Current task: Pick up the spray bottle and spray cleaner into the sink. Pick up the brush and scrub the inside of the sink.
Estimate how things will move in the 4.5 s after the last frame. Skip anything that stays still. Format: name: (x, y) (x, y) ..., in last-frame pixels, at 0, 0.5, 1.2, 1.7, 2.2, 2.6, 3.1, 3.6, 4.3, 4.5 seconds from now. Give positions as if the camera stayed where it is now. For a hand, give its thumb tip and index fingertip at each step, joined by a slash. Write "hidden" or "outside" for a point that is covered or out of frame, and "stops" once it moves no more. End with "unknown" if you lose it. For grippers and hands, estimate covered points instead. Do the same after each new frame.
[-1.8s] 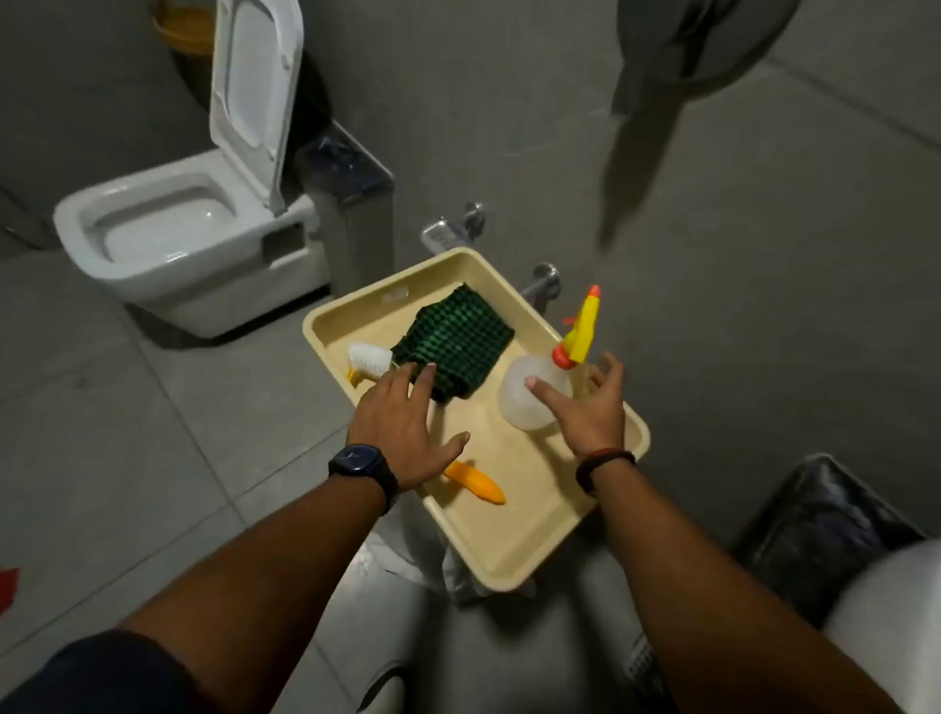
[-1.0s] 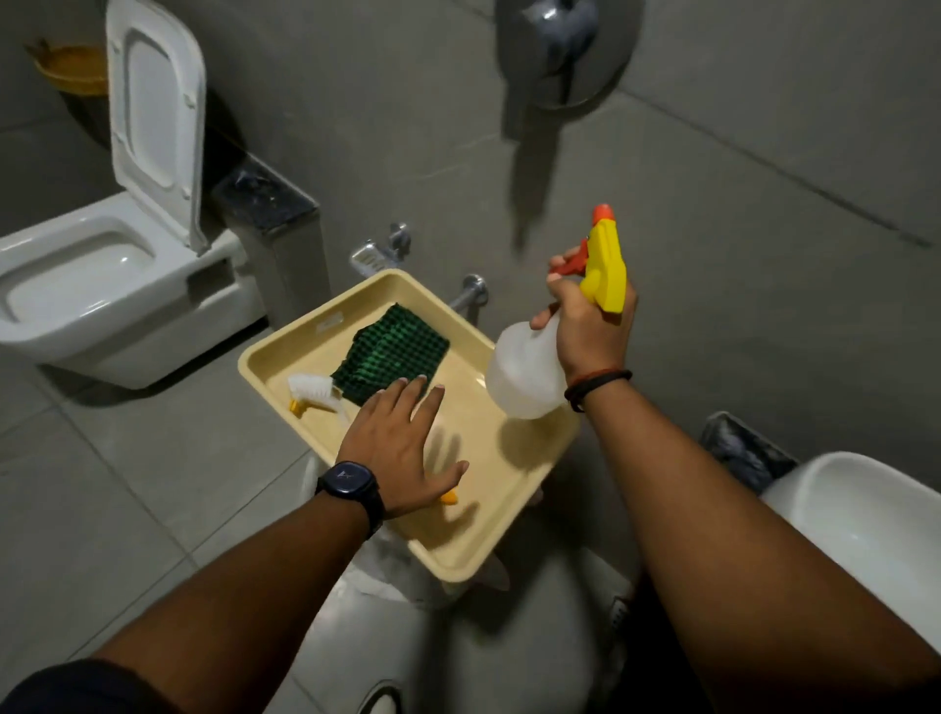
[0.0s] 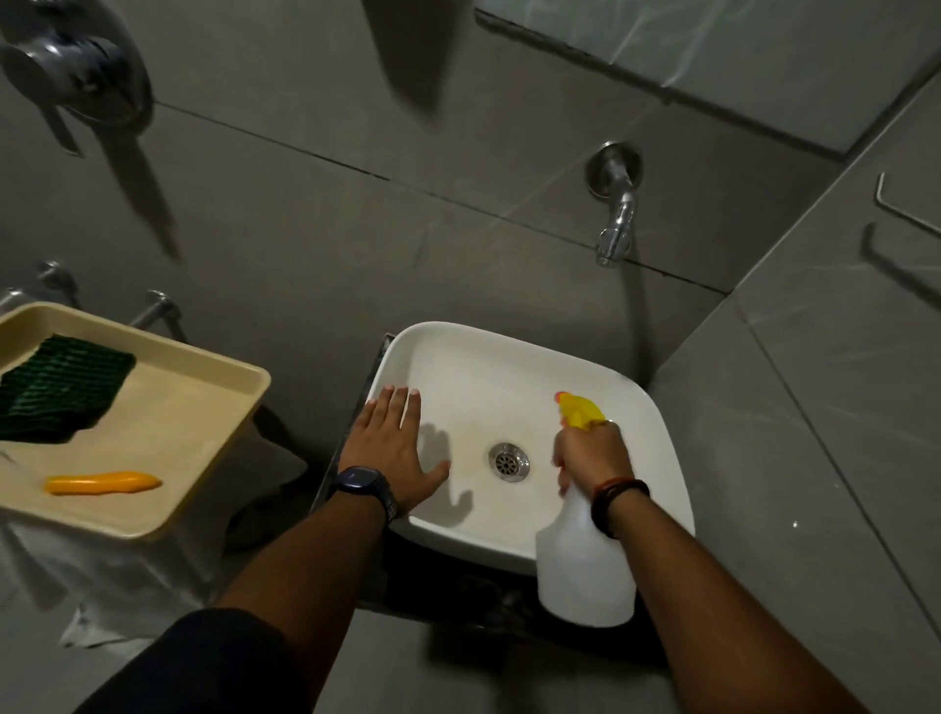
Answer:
spray bottle with yellow trigger: (584, 523) (589, 577) (609, 584) (622, 572) (575, 549) (280, 366) (152, 357) stops
white brush with orange handle: (44, 483) (44, 483) (44, 483) (44, 483) (44, 483) (44, 483) (44, 483) (44, 483) (68, 428) (159, 398)
left hand: (448, 454)/(413, 384) (451, 457)/(421, 383) (449, 457)/(420, 384) (450, 457)/(419, 385) (447, 460)/(416, 395) (197, 434)/(156, 393) (16, 440)/outside (18, 441)/outside (5, 432)/outside (81, 424)/(27, 399)
right hand: (567, 449)/(553, 399) (545, 494)/(513, 470) (568, 496)/(542, 468) (593, 487)/(580, 475) (539, 446)/(527, 442) (253, 275)/(255, 285) (122, 312)/(137, 295) (119, 370)/(158, 350) (78, 438)/(113, 444) (168, 404)/(201, 440)

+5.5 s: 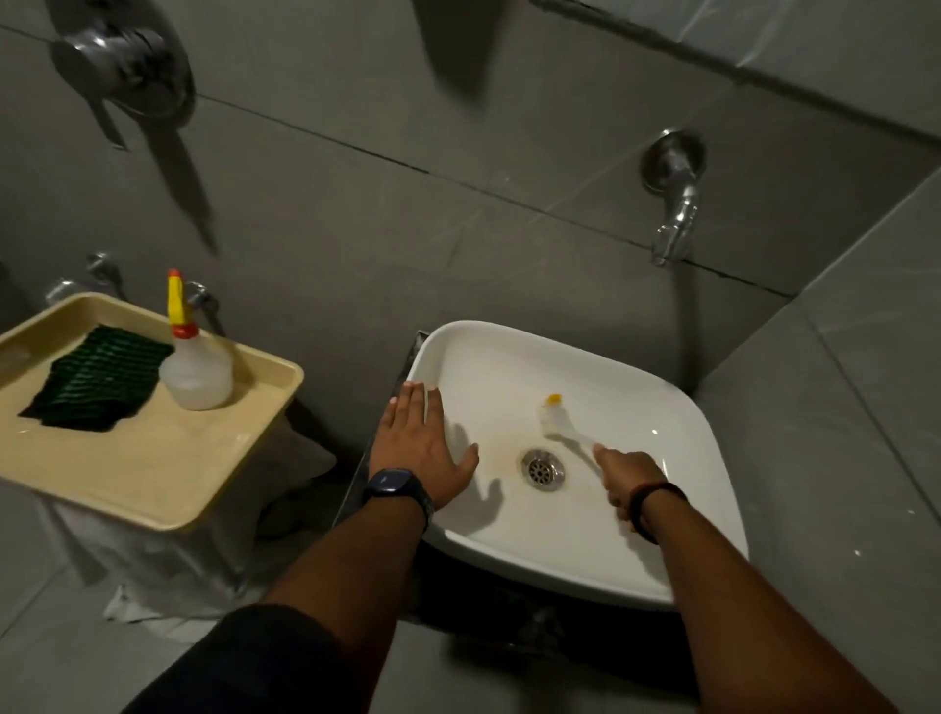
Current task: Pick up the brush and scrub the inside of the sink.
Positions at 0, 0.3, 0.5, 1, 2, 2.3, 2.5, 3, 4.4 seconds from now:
white brush with orange handle: (588, 449) (600, 548) (585, 509) (634, 493) (608, 521) (577, 542) (564, 537) (602, 528) (616, 519)
right hand: (596, 444)/(602, 480) (608, 541)/(633, 587) (584, 502)/(599, 525) (629, 486)/(643, 508) (603, 518)/(625, 533) (584, 548)/(607, 564) (567, 531)/(589, 570) (608, 521)/(627, 552) (609, 507)/(633, 540)

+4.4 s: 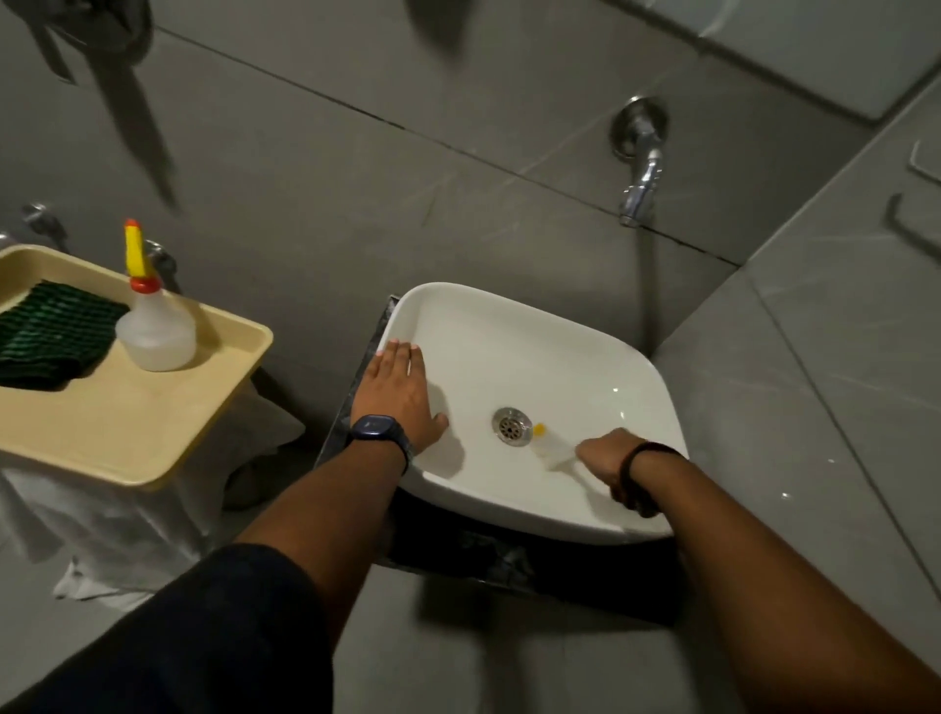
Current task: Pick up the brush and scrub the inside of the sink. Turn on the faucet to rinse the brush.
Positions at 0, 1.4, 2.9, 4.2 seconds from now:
white brush with orange handle: (582, 455) (672, 329) (670, 333) (657, 336)
chrome faucet handle: (635, 203) (639, 201) (645, 200) (659, 185)
left hand: (445, 406)/(412, 337) (632, 180)/(657, 201) (659, 194)/(620, 161) (657, 208)/(659, 130)
right hand: (575, 447)/(596, 476) (684, 336)/(694, 377) (677, 341)/(699, 398) (661, 346)/(679, 401)

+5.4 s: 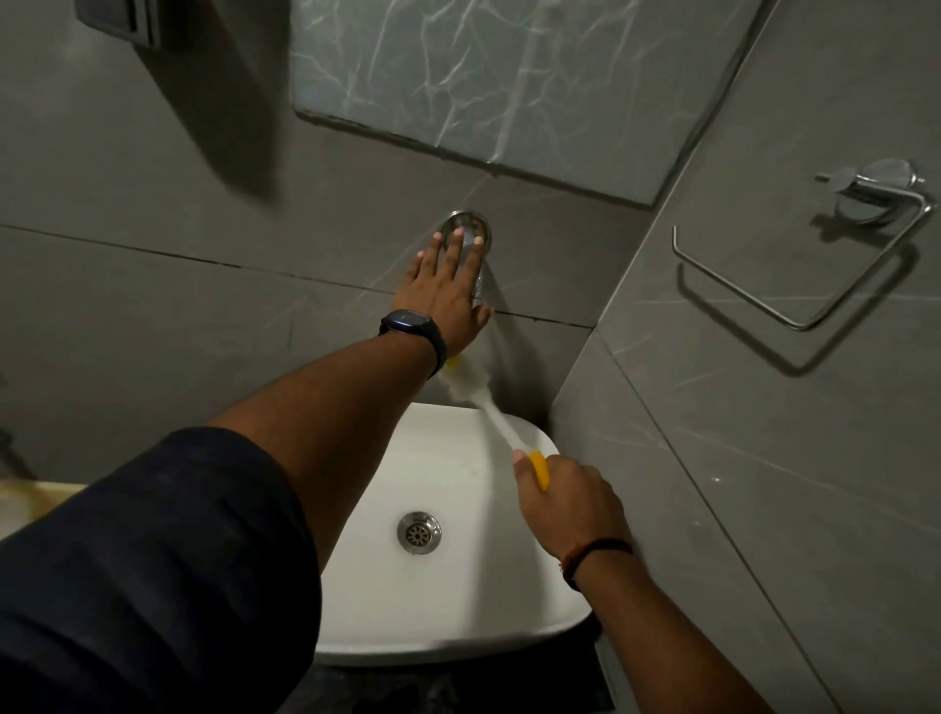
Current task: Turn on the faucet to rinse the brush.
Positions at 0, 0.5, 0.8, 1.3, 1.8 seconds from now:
white brush with orange handle: (513, 437) (510, 448) (504, 460) (305, 472) outside
left hand: (490, 301)/(476, 234) (489, 302)/(475, 234) (491, 300)/(475, 234) (137, 426)/(80, 394) outside
right hand: (522, 449)/(548, 497) (520, 460)/(550, 505) (514, 466)/(541, 510) (327, 510)/(348, 536) outside

